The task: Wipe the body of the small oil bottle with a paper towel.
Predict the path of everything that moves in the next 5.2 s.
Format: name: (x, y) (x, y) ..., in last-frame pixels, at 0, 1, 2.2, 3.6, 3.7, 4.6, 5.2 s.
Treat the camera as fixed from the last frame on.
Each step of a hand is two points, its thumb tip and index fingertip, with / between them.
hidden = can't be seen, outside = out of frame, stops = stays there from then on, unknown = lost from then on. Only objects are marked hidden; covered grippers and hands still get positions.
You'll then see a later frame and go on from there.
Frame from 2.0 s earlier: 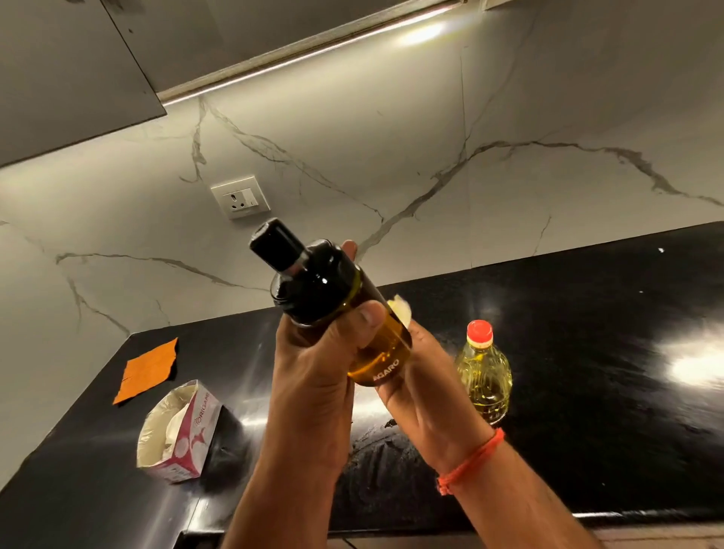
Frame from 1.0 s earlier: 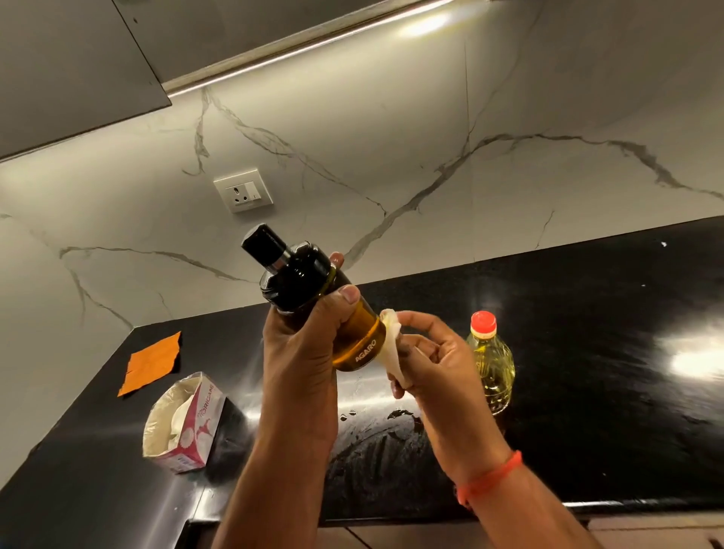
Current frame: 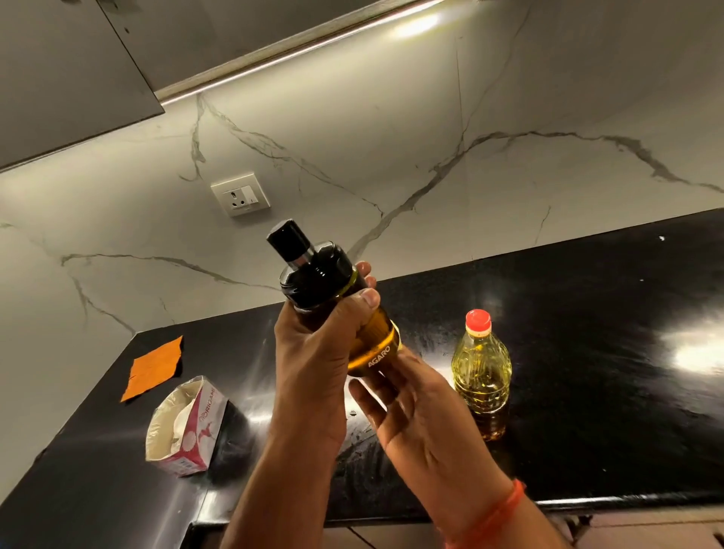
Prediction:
small oil spray bottle with black cap: (337, 303) (350, 309) (344, 330) (334, 320) (327, 319) (352, 326) (353, 332)
crumpled oil-stained paper towel: hidden hidden (376, 293) (395, 356) (396, 360) (360, 275) (367, 287)
left hand: (375, 307)/(356, 264) (389, 312)/(371, 274) (394, 333)/(380, 300) (383, 324)/(370, 299) (376, 319)/(360, 297) (402, 328)/(382, 304) (416, 338)/(392, 309)
right hand: (386, 349)/(366, 336) (380, 344)/(369, 332) (386, 306)/(377, 280) (380, 373)/(370, 367) (387, 372)/(380, 367) (372, 287)/(368, 263) (378, 300)/(374, 274)

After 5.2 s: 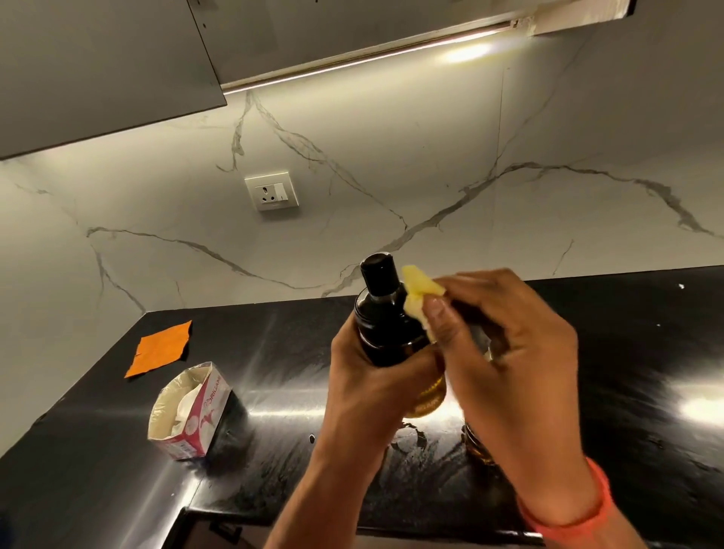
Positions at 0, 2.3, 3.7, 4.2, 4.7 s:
small oil spray bottle with black cap: (396, 336) (383, 342) (354, 348) hidden hidden
crumpled oil-stained paper towel: (420, 294) (436, 310) (443, 453) hidden hidden
left hand: (459, 350)/(435, 319) (422, 345)/(408, 326) (379, 347)/(361, 338) unknown
right hand: (429, 308)/(427, 283) (448, 325)/(436, 308) (435, 471)/(429, 459) unknown

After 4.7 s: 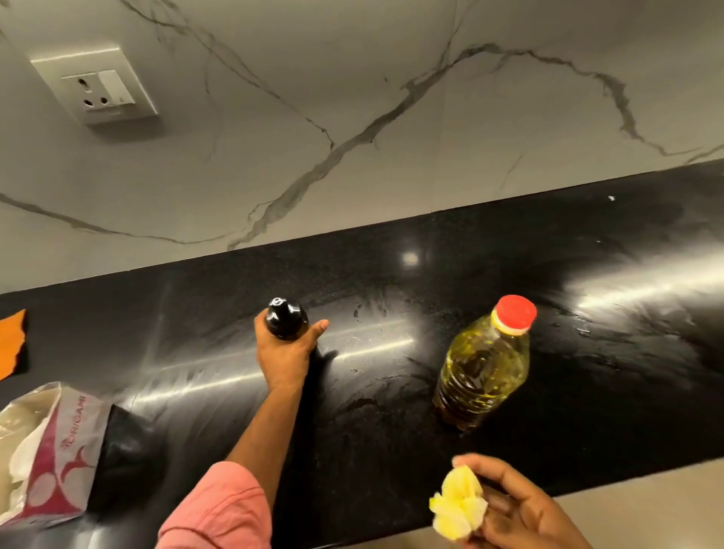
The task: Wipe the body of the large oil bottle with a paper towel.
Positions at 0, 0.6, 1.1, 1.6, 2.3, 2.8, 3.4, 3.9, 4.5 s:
crumpled oil-stained paper towel: hidden (574, 360) (522, 362) (515, 348) (598, 344) (583, 372) (564, 410) (506, 447) (420, 314)
large plastic oil bottle with red cap: (482, 368) (482, 368) (479, 368) (474, 367) (497, 384) (509, 437) (528, 519) (442, 458) (404, 398)

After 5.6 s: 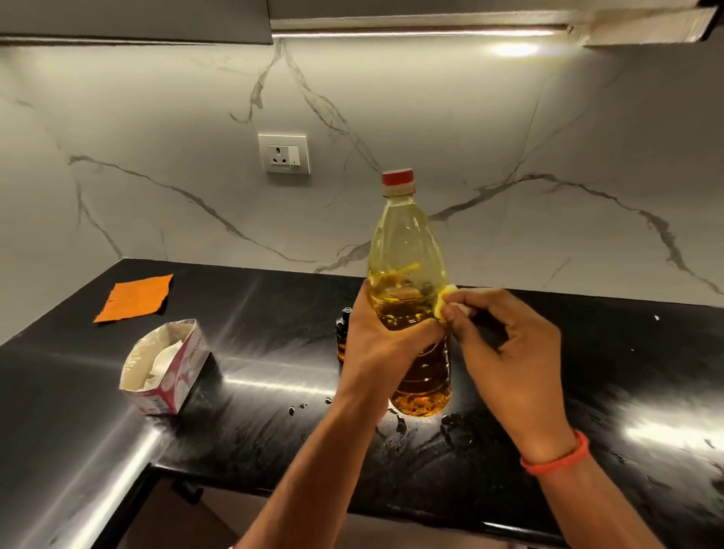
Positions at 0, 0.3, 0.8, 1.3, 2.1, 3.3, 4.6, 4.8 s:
crumpled oil-stained paper towel: (445, 301) (458, 273) (471, 350) (476, 348) (485, 344) (509, 270) (517, 284) (499, 307)
large plastic oil bottle with red cap: (408, 300) (417, 297) (408, 261) (421, 252) (416, 267) (449, 300) (469, 325) (454, 319)
left hand: (446, 325)/(412, 281) (459, 319)/(433, 278) (452, 293)/(421, 250) (465, 281)/(428, 237) (461, 294)/(417, 252) (507, 340)/(466, 281) (522, 376)/(474, 302) (504, 364)/(467, 299)
right hand: (447, 314)/(447, 296) (450, 275)/(460, 259) (475, 352)/(465, 348) (435, 383)/(436, 371) (479, 360)/(487, 349) (536, 283)/(498, 223) (522, 281)/(509, 263) (503, 313)/(512, 287)

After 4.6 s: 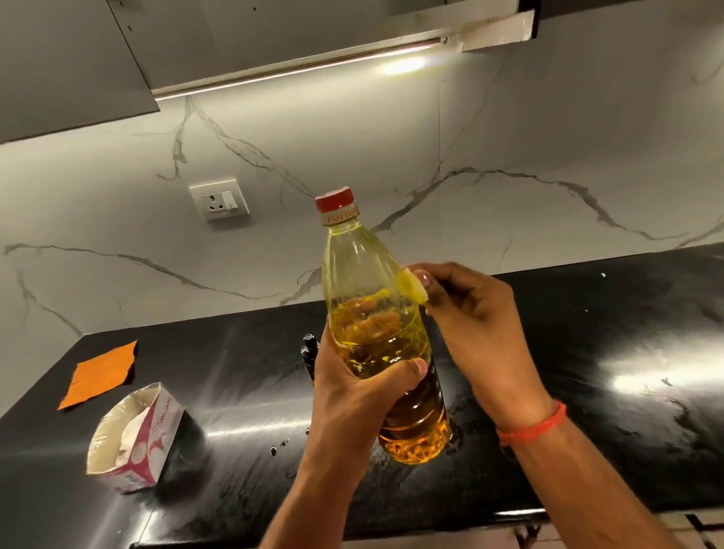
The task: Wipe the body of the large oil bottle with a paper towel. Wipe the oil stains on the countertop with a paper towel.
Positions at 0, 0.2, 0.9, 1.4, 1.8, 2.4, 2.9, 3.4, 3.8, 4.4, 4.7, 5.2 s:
crumpled oil-stained paper towel: (412, 286) (391, 313) (352, 322) (328, 327) (331, 347) (355, 281) (386, 372) (357, 378) (343, 347) (403, 365) (422, 371) (532, 437)
large plastic oil bottle with red cap: (379, 334) (367, 331) (354, 350) (346, 350) (336, 337) (343, 337) (313, 325) (308, 302) (306, 284) (325, 277) (357, 277) (364, 307)
left hand: (428, 372)/(385, 311) (416, 363)/(379, 309) (399, 360)/(363, 323) (383, 355)/(346, 319) (370, 366)/(343, 324) (384, 370)/(356, 318) (348, 338)/(318, 298) (332, 290)/(292, 277) (339, 281)/(301, 269) (345, 276)/(315, 260) (381, 278)/(347, 264) (384, 312)/(358, 298)
right hand: (415, 283)/(400, 269) (396, 318)/(398, 293) (340, 330)/(337, 312) (345, 345)/(338, 325) (343, 354)/(337, 339) (360, 279)/(357, 272) (391, 377)/(387, 369) (367, 378)/(367, 369) (359, 337)/(357, 332) (378, 375)/(379, 367) (429, 379)/(428, 372) (542, 448)/(537, 443)

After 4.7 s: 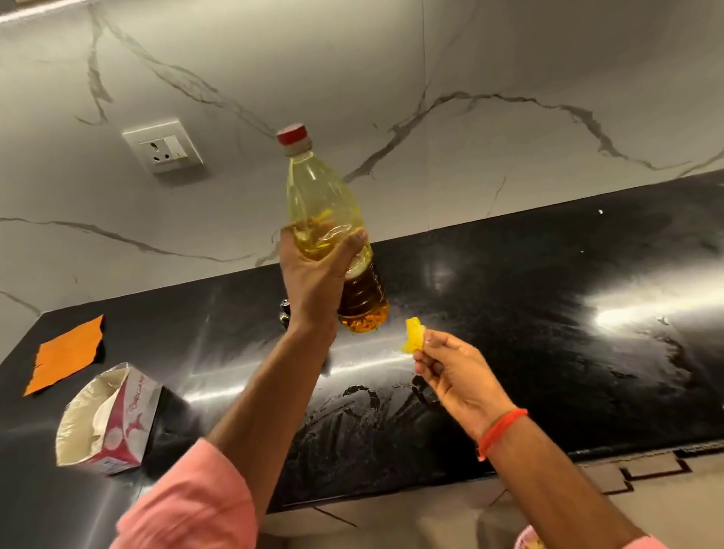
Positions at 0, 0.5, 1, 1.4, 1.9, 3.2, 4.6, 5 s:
crumpled oil-stained paper towel: (413, 335) (529, 391) (544, 388) (453, 384) (503, 388) (428, 359) (247, 406) (328, 367)
large plastic oil bottle with red cap: (333, 235) (346, 266) stops
left hand: (360, 235)/(319, 220) (369, 270)/(338, 256) (370, 335)/(326, 295) (287, 491)/(265, 453) (264, 473)/(261, 447) (276, 417)/(271, 394) (210, 408)/(211, 387) (189, 433)/(190, 408)
right hand: (421, 342)/(420, 336) (539, 401)/(534, 398) (557, 397)/(560, 383) (463, 393)/(466, 396) (514, 396)/(510, 395) (434, 359)/(447, 367) (261, 411)/(264, 411) (339, 368)/(343, 370)

